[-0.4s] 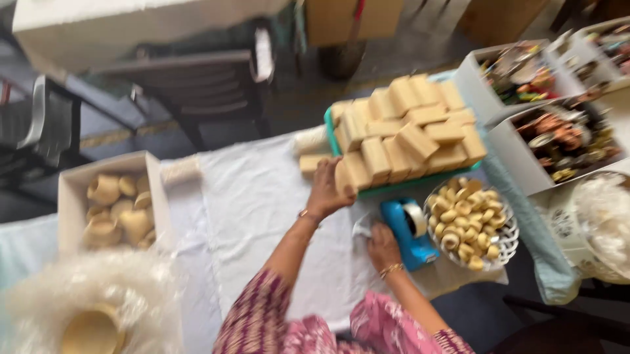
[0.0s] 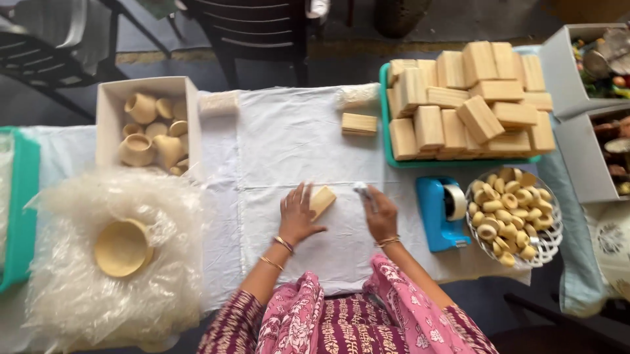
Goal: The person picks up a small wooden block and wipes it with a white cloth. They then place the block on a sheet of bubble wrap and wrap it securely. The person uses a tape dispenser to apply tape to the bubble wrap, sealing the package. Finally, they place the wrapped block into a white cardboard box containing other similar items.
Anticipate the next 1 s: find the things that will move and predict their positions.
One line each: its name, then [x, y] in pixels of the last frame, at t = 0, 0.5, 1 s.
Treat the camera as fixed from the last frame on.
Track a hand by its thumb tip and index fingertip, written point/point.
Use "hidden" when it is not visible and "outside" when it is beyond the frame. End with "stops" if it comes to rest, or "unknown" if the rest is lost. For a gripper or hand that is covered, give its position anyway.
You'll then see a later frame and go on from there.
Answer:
small wooden block: [321, 203] [320, 201] [331, 192]
small white wiping cloth: [362, 191] [332, 186] [313, 198]
left hand: [324, 228]/[312, 179] [323, 214]/[317, 194] [316, 202]/[316, 193]
right hand: [369, 197]/[369, 186] [331, 194]/[330, 186] [316, 208]/[313, 197]

